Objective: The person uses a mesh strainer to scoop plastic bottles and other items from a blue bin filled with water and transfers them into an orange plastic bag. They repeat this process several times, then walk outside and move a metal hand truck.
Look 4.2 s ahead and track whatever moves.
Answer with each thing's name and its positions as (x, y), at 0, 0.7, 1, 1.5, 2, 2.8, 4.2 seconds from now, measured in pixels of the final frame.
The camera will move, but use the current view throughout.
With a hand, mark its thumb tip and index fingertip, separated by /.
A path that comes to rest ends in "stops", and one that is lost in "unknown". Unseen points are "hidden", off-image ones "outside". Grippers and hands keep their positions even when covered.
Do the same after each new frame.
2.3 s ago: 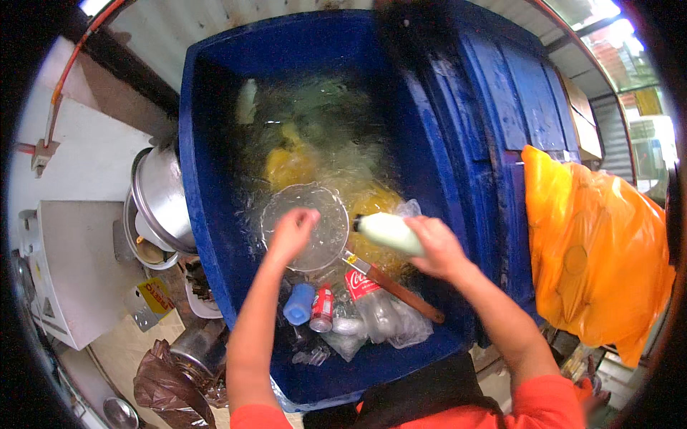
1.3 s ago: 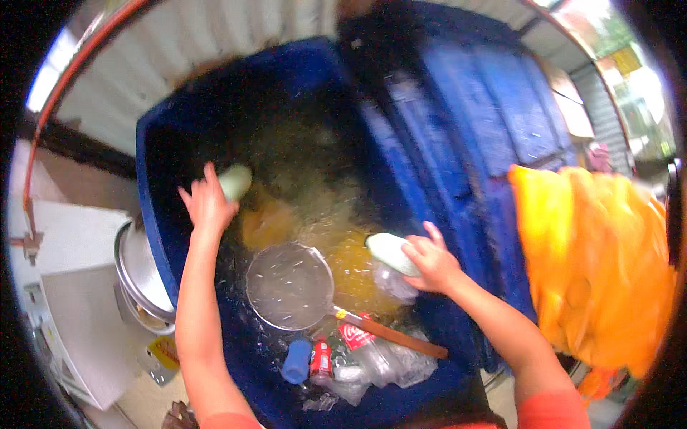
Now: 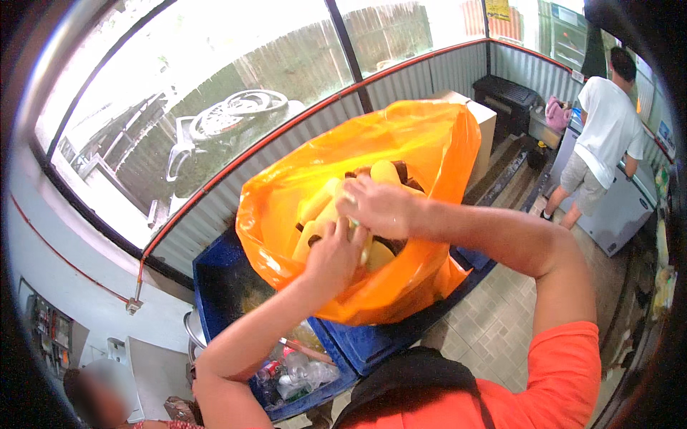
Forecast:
pale green bottle with dark cap: (350, 204) (364, 191) stops
orange plastic bag of bottles: (360, 212) (360, 212) (360, 212) (371, 220) (389, 213) (454, 220) (391, 245)
left hand: (357, 251)/(359, 218) (353, 264)/(364, 235) (353, 264)/(366, 237) (255, 310)/(242, 304) (304, 336)/(297, 336) (246, 285)/(244, 286) (306, 295)/(300, 288)
right hand: (363, 213)/(347, 198) (368, 236)/(376, 219) (380, 308)/(360, 283) (391, 209)/(376, 204) (444, 159)/(427, 146) (510, 224)/(513, 209) (448, 227)/(454, 210)

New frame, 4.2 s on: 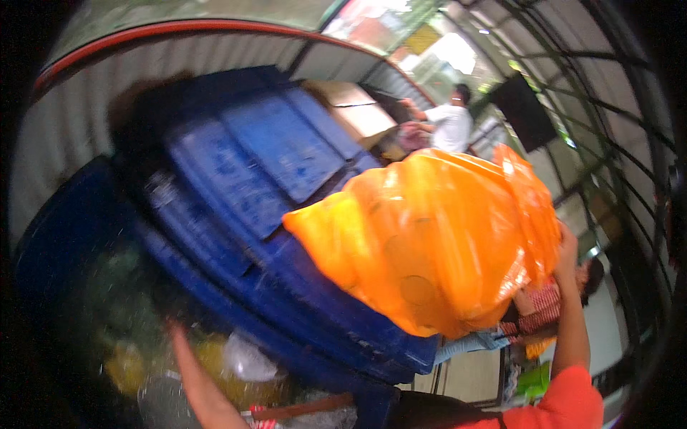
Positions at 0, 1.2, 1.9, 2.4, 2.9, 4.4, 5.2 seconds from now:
pale green bottle with dark cap: hidden (657, 290) (501, 222) (500, 253) stops
orange plastic bag of bottles: (435, 241) (567, 240) (527, 232) (533, 241) (508, 271) (462, 256) (482, 232)
right hand: (549, 231)/(548, 223) (567, 266)/(573, 266) (542, 260)/(551, 262) (537, 262)/(539, 255) (536, 245)/(531, 223) (486, 228)/(472, 217) (492, 206)/(480, 200)

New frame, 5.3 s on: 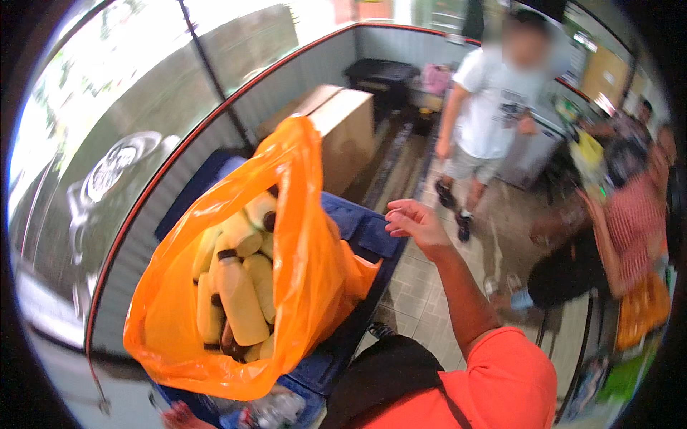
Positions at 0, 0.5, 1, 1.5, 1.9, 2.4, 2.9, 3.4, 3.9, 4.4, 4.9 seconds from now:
left hand: (164, 418)/(160, 408) (184, 374)/(156, 363) outside outside outside unknown
right hand: (394, 214)/(390, 206) (439, 387)/(446, 371) outside outside outside outside unknown

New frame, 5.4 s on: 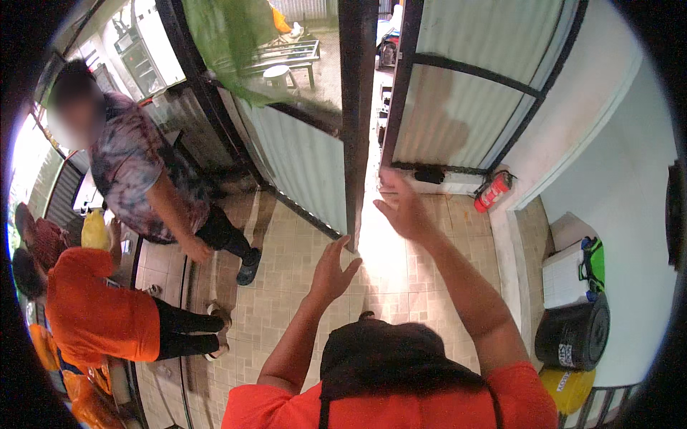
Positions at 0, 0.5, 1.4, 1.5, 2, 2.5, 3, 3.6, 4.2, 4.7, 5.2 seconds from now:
corrugated metal door with window: (290, 118) (273, 88) (221, 103) (218, 96) (218, 96) hidden hidden hidden hidden hidden hidden
left hand: (358, 263)/(345, 239) (351, 226)/(326, 224) (247, 102)/(254, 96) (237, 84)/(244, 80) (202, 81)/(207, 77) (180, 87)/(182, 87) (157, 121)/(158, 123) (124, 142)/(124, 145) (114, 147)/(115, 146) (79, 150)/(81, 149) (76, 153)/(77, 155)
right hand: (376, 201)/(382, 172) (378, 140)/(351, 115) (367, 111)/(369, 113) (361, 113)/(363, 114) (262, 69)/(262, 70) (241, 78)/(243, 78) (181, 92)/(182, 94) (158, 108)/(160, 108) (115, 118)/(115, 119) (116, 126)/(117, 126) (94, 146)/(95, 146)

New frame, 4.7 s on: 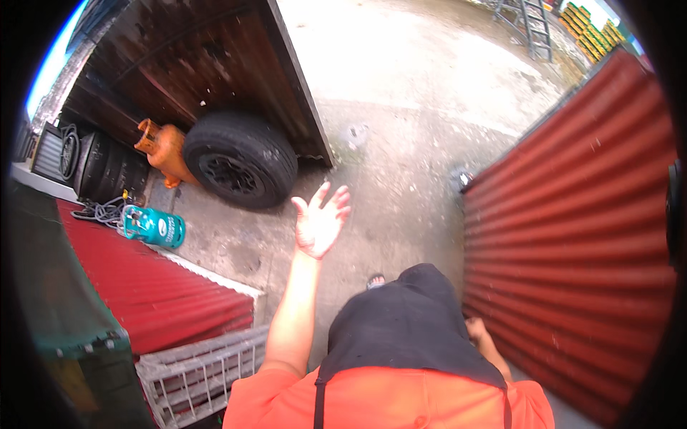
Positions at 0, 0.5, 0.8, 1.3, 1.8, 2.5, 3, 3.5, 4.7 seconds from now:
left hand: (295, 202)/(325, 190) (369, 63)/(370, 69) (335, 31)/(338, 34) (299, 25)/(297, 29) (271, 39)/(272, 42) (276, 17)/(276, 19) (295, 16)/(295, 18) (242, 32)/(242, 34) (171, 46)/(171, 49)
right hand: (462, 323)/(461, 327) (448, 126)/(451, 126) (394, 22)/(394, 23) (382, 47)/(385, 50) outside outside outside outside outside

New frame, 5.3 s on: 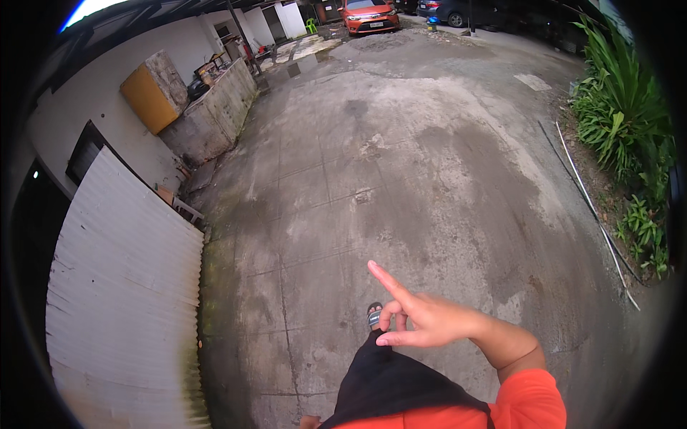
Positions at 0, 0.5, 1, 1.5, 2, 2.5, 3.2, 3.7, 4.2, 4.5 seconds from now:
left hand: (325, 411)/(324, 415) (336, 171)/(335, 171) (338, 183)/(336, 187) (341, 130)/(339, 134) (328, 94)/(324, 97) (321, 93)/(321, 96) (304, 71)/(303, 71) (301, 65)/(299, 67) (297, 51)/(296, 52) (291, 58)/(291, 58)
right hand: (384, 343)/(377, 266) (341, 83)/(353, 81) (383, 76)/(391, 78) (402, 107)/(405, 109) (382, 91)/(383, 94) (349, 59)/(350, 60) (335, 54)/(337, 55) (329, 50)/(330, 51) (329, 52)/(329, 54) (309, 44)/(310, 45)

